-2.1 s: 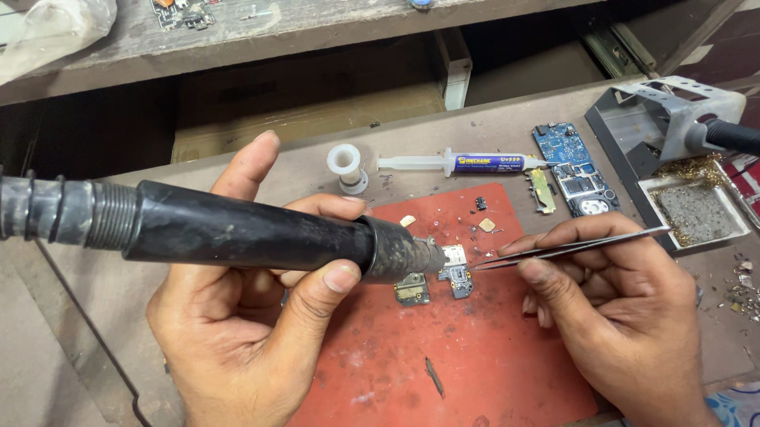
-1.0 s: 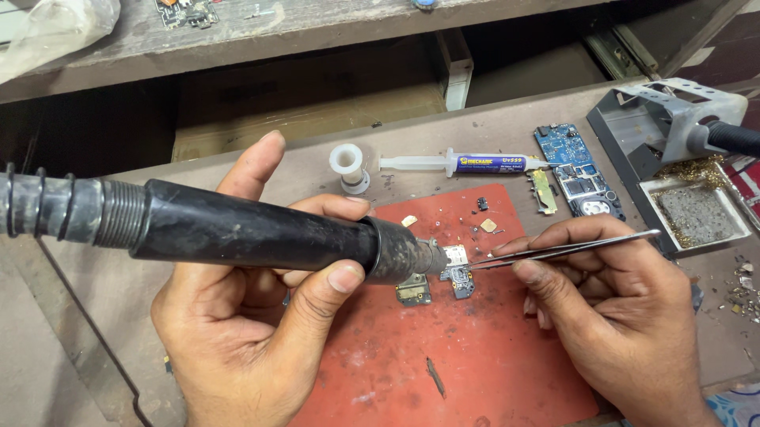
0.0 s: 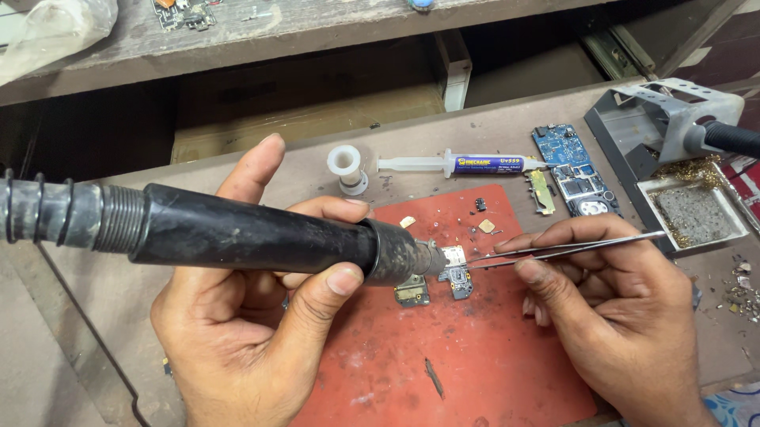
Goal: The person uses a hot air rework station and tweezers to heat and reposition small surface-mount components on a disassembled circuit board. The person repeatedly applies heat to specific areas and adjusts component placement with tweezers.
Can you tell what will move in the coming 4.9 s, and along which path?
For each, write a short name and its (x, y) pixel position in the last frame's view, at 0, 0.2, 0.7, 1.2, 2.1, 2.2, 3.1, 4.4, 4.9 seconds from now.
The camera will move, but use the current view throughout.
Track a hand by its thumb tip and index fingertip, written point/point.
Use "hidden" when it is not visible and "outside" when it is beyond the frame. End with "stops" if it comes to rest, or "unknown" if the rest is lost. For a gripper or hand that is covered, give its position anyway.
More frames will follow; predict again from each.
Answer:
left hand: (352, 263)/(270, 157) (351, 259)/(269, 153) (350, 262)/(270, 161) (356, 263)/(279, 164) (358, 267)/(283, 160) stops

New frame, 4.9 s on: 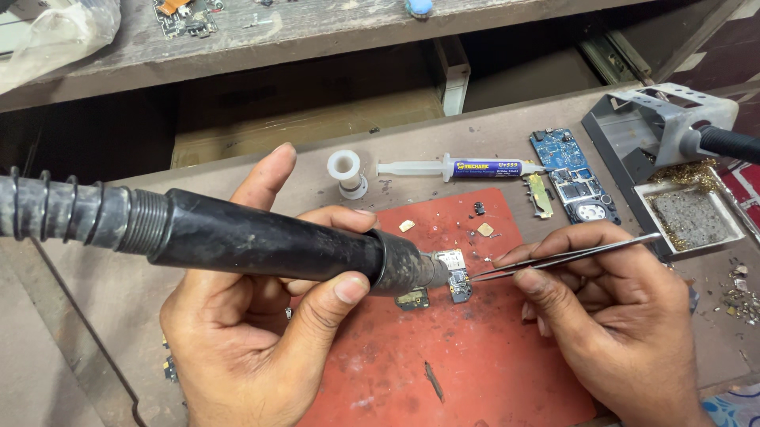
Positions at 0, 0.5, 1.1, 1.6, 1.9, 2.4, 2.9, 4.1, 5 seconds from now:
black hot air gun handpiece: (281, 246) (283, 246) (293, 248) (290, 246) (294, 248) (297, 245) (297, 245) (294, 243) (301, 249)
left hand: (360, 271)/(285, 167) (361, 270)/(291, 168) (369, 273)/(293, 162) (369, 272)/(293, 160) (369, 273)/(294, 164) (369, 272)/(298, 164) (367, 272)/(296, 165) (364, 267)/(290, 163) (373, 278)/(303, 169)

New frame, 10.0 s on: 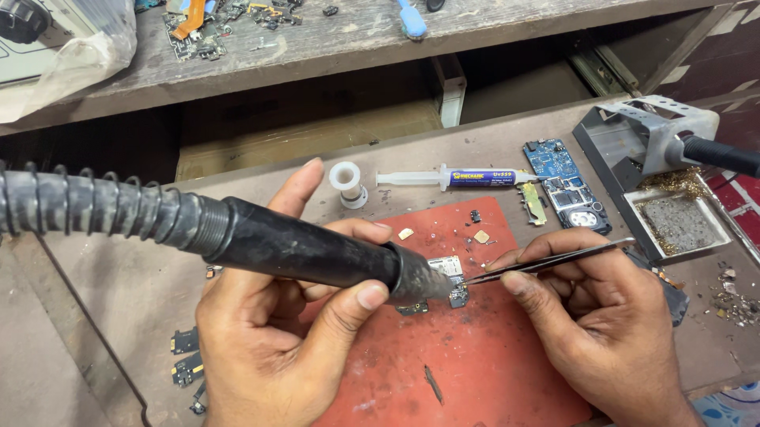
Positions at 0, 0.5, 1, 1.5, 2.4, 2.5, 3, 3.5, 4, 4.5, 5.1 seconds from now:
black hot air gun handpiece: (312, 253) (302, 251) (310, 254) (298, 249) (268, 252) (271, 251) (272, 250) (274, 250) (275, 250) (279, 251) (284, 252)
metal tweezers: (550, 260) (549, 260) (548, 261) (551, 260) (591, 242) (594, 244) (587, 250) (584, 249) (584, 250) (584, 252) (594, 238)
left hand: (380, 280)/(314, 177) (369, 278)/(304, 177) (375, 282)/(309, 177) (365, 272)/(291, 174) (343, 271)/(263, 171) (346, 269)/(264, 164) (342, 269)/(267, 170) (346, 272)/(267, 170) (346, 270)/(268, 171) (350, 272)/(271, 171) (352, 275)/(278, 173)
right hand: (516, 282)/(522, 256) (516, 283)/(522, 257) (513, 285)/(521, 258) (518, 285)/(524, 258) (564, 259)/(568, 233) (567, 261)/(570, 236) (564, 266)/(568, 244) (561, 266)/(565, 244) (560, 264)/(565, 244) (559, 267)/(562, 248) (612, 242)/(597, 241)

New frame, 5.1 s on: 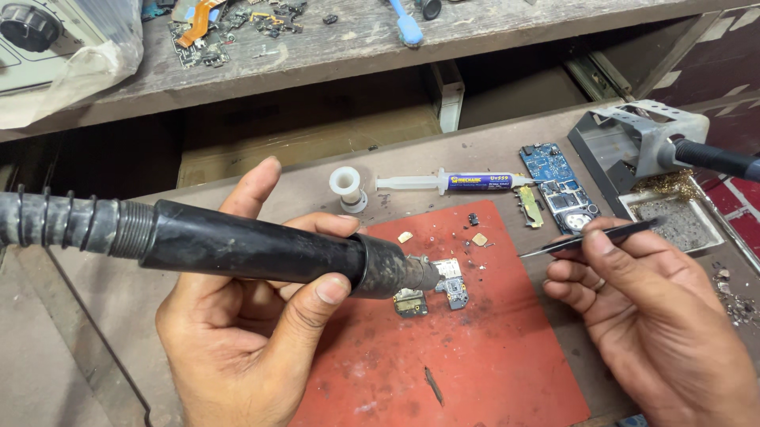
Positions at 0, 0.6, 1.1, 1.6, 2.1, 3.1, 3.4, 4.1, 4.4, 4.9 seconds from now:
black hot air gun handpiece: (271, 251) (272, 253) (277, 252) (277, 252) (284, 255) (284, 255) (282, 253) (284, 256) (284, 256) (293, 258)
metal tweezers: (593, 237) (579, 244) (568, 251) (562, 261) (563, 262) (557, 266) stops
left hand: (341, 274)/(265, 172) (341, 276)/(273, 184) (348, 279)/(273, 176) (348, 277)/(276, 173) (356, 279)/(284, 176) (357, 283)/(285, 178) (352, 277)/(282, 177) (353, 283)/(285, 180) (354, 281)/(287, 176) (361, 287)/(292, 183)
right hand: (611, 241)/(596, 240) (613, 244)/(592, 243) (549, 264)/(555, 240) (537, 278)/(541, 254) (535, 279)/(543, 254) (529, 285)/(533, 256) stops

